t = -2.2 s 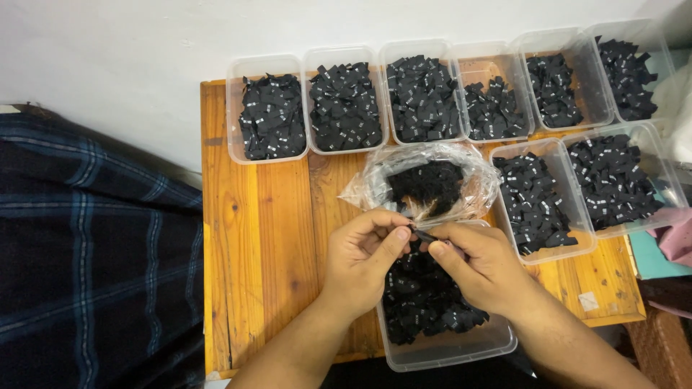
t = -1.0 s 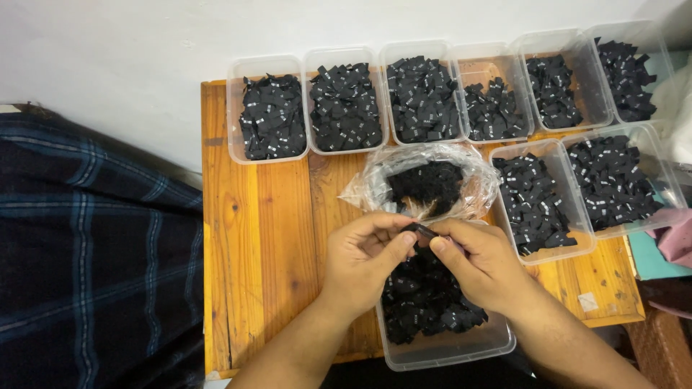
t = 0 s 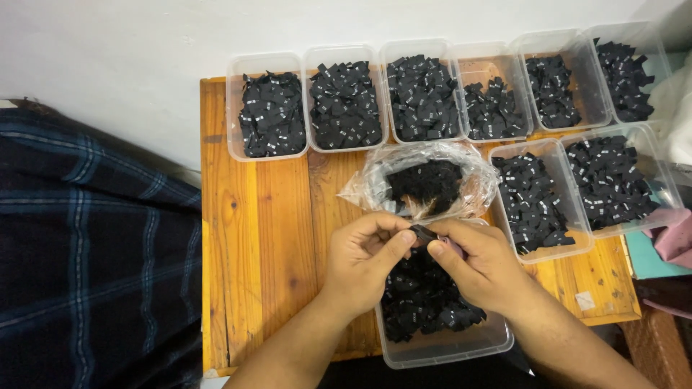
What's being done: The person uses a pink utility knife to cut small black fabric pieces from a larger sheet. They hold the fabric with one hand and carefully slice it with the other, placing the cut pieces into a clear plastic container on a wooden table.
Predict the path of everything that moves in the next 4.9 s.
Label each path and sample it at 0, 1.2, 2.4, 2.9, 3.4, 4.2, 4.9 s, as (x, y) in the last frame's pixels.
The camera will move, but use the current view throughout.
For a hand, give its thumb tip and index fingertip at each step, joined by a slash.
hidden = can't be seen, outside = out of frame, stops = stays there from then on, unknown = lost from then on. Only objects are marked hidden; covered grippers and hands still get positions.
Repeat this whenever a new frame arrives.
right hand: (432, 243)/(420, 239) (433, 244)/(425, 244) stops

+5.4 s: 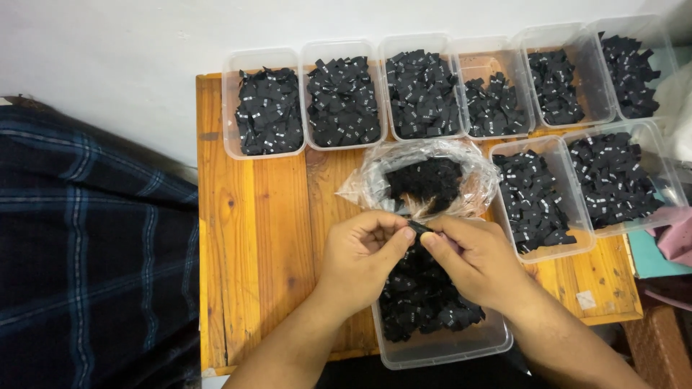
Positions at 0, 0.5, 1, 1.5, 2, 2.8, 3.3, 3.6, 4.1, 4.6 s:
pink-handled thread snips: (430, 232) (430, 223) (439, 217) (453, 232) (550, 217) (643, 199) (466, 257) (424, 264) (413, 279) (472, 268)
small black fabric label: (415, 230) (418, 231) (418, 232) (424, 231) (509, 199) hidden hidden hidden hidden hidden
left hand: (413, 227)/(413, 224) (410, 227)/(412, 219) (406, 227)/(410, 214) (416, 238)/(414, 200) (395, 259)/(391, 247) (355, 209)/(351, 203) (339, 190)/(337, 179) (338, 191)/(337, 179) (338, 192)/(340, 184) (403, 230)/(405, 225)
right hand: (430, 235)/(425, 244) (434, 224)/(421, 232) (444, 223)/(426, 228) (427, 234)/(427, 224) (517, 205)/(522, 200) (629, 197)/(633, 177) (451, 262)/(437, 246) (427, 272)/(409, 256) (412, 288)/(405, 272) (431, 274)/(429, 273)

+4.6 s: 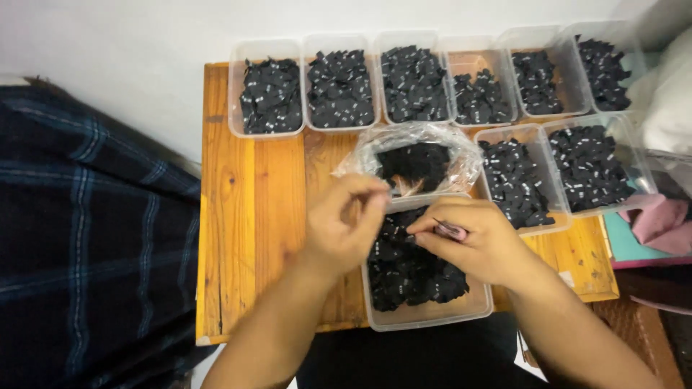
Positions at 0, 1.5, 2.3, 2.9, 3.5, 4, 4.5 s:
pink-handled thread snips: (451, 230) (491, 273) (460, 280) stops
small black fabric label: (410, 237) (449, 270) (442, 272) (442, 279) stops
left hand: (388, 193)/(390, 187) (453, 281)/(452, 270) (440, 282)/(443, 277) (442, 288)/(443, 283) stops
right hand: (414, 237)/(412, 236) (454, 270)/(454, 261) (462, 291)/(454, 295) stops

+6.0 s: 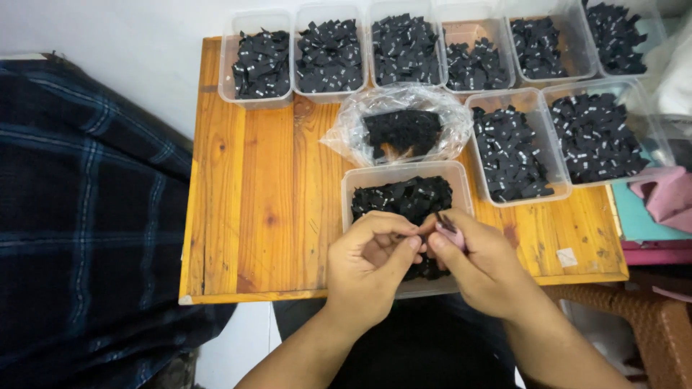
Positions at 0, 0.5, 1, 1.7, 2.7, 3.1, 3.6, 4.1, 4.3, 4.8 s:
pink-handled thread snips: (451, 232) (462, 234) (470, 237) (433, 234) (434, 240) (434, 240) (436, 243) (435, 242) (435, 242) (433, 235)
small black fabric label: (421, 237) (422, 233) (428, 236) (407, 221) (415, 232) (415, 232) (416, 235) (416, 234) (416, 234) (415, 226)
left hand: (419, 240)/(417, 232) (417, 237)/(412, 231) (427, 244)/(426, 229) (399, 223)/(404, 220) (409, 235)/(409, 228) (410, 237)/(411, 232) (412, 239)/(413, 234) (413, 241)/(413, 234) (413, 240)/(412, 235) (408, 229)/(411, 227)
right hand: (435, 237)/(421, 235) (435, 237)/(430, 237) (436, 238)/(435, 242) (430, 244)/(417, 236) (434, 248)/(421, 244) (434, 248)/(421, 244) (434, 250)/(423, 247) (435, 248)/(427, 259) (434, 247)/(426, 258) (430, 237)/(431, 255)

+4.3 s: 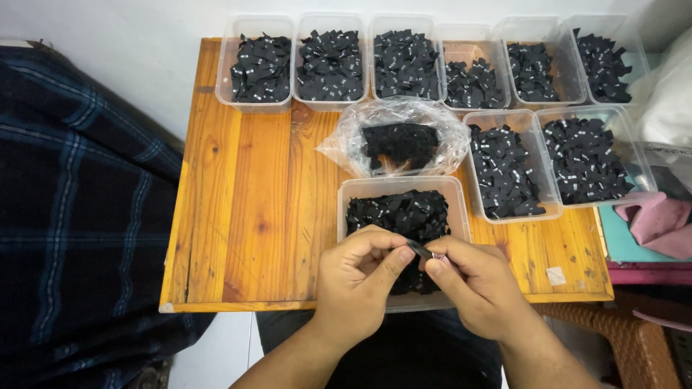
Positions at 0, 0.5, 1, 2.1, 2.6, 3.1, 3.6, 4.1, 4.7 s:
pink-handled thread snips: (431, 255) (430, 248) (429, 184) (448, 155) (465, 151) (521, 145) (422, 80) (347, 56) (429, 125)
small black fabric label: (413, 246) (412, 239) (419, 181) (402, 152) (423, 154) (474, 149) hidden hidden hidden
left hand: (410, 252)/(410, 248) (405, 241)/(408, 239) (410, 175)/(414, 178) (389, 157)/(393, 143) (366, 146)/(374, 129) (334, 119)/(337, 109) (266, 109)/(273, 109) (220, 118)/(241, 118) (243, 112)/(264, 123)
right hand: (431, 261)/(421, 271) (427, 251)/(426, 268) (433, 184)/(427, 209) (417, 159)/(413, 154) (432, 153)/(437, 164) (488, 147)/(484, 155) (394, 87)/(401, 92) (336, 74)/(344, 74) (396, 132)/(408, 150)

